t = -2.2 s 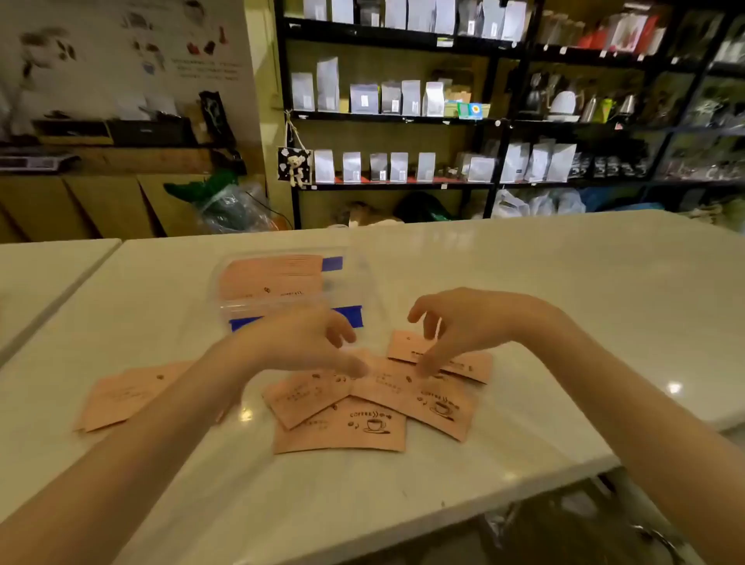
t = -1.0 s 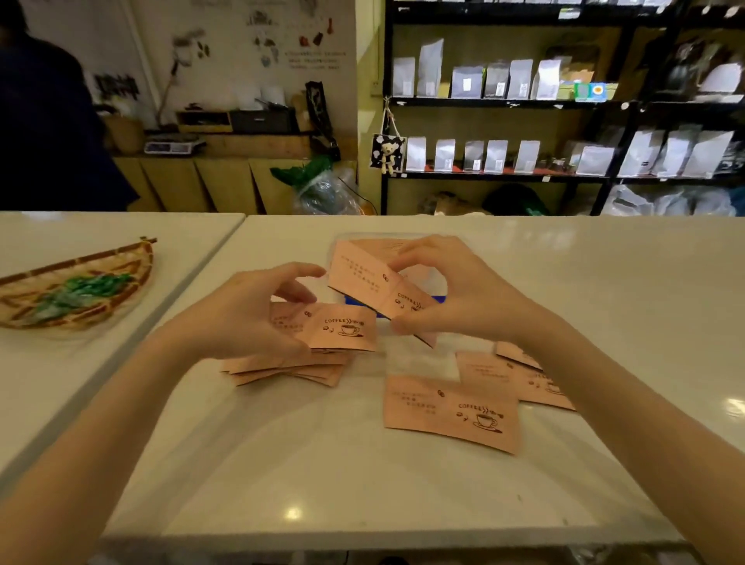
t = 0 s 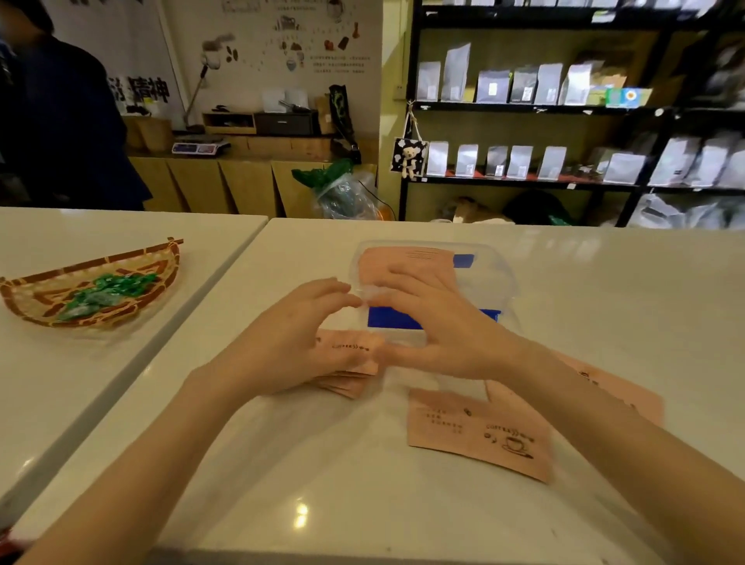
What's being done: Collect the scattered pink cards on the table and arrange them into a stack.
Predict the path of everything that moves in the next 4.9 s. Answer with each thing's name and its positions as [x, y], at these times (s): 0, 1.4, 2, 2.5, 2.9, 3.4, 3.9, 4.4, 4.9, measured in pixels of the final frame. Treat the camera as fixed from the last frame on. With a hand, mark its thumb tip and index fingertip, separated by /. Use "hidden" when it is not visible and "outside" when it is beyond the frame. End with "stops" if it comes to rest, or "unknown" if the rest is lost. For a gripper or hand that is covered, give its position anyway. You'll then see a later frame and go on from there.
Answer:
pink card with coffee cup print: [478, 432] [416, 348] [293, 351] hidden hidden hidden hidden hidden hidden
pink card with company logo: [608, 388] [526, 310] [319, 324] [322, 346] [296, 344] [296, 344] [296, 344] [296, 344] hidden
pink card with coffee cup print: [512, 403] [512, 403] [512, 403] [512, 403] [512, 403] [568, 402] [552, 380] [353, 294] [313, 340]
left hand: [373, 350]/[377, 289] [434, 392]/[440, 310] [329, 378]/[339, 327] [333, 369]/[323, 303] [495, 360]/[493, 308] [547, 424]/[541, 355] [526, 390]/[530, 339] [331, 315]/[336, 268] [292, 354]/[310, 321]
right hand: [366, 348]/[357, 294] [506, 334]/[513, 282] [305, 347]/[318, 297] [328, 360]/[329, 307] [479, 346]/[467, 303] [566, 430]/[558, 365] [555, 405]/[547, 354] [359, 317]/[358, 272] [318, 363]/[325, 318]

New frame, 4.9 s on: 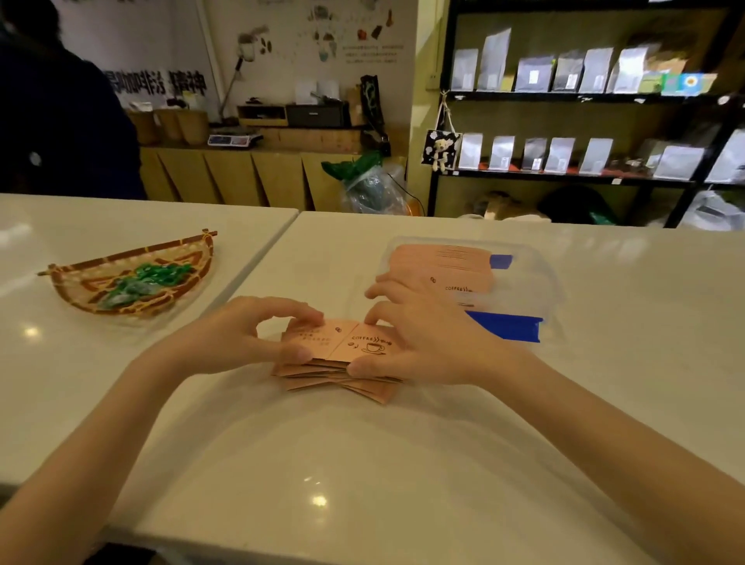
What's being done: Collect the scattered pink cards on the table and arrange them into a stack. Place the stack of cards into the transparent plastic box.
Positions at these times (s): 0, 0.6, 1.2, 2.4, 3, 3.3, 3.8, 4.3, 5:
stack of pink cards: [338, 370] [344, 364] [340, 364] [459, 367] [468, 368] [467, 366] [466, 363] [473, 242] [444, 282]
pink card with coffee cup print: [343, 343] [337, 348] [331, 357] hidden hidden hidden hidden hidden hidden
left hand: [322, 357]/[339, 321] [331, 345]/[343, 319] [320, 376]/[333, 334] [424, 390]/[425, 335] [458, 388]/[434, 336] [442, 387]/[435, 320] [442, 384]/[444, 344] [439, 250]/[442, 217] [412, 288]/[419, 268]
right hand: [346, 365]/[354, 318] [352, 352]/[351, 325] [347, 365]/[353, 335] [493, 396]/[486, 339] [483, 382]/[484, 320] [490, 391]/[494, 328] [486, 382]/[474, 334] [498, 244]/[493, 224] [460, 287]/[463, 273]

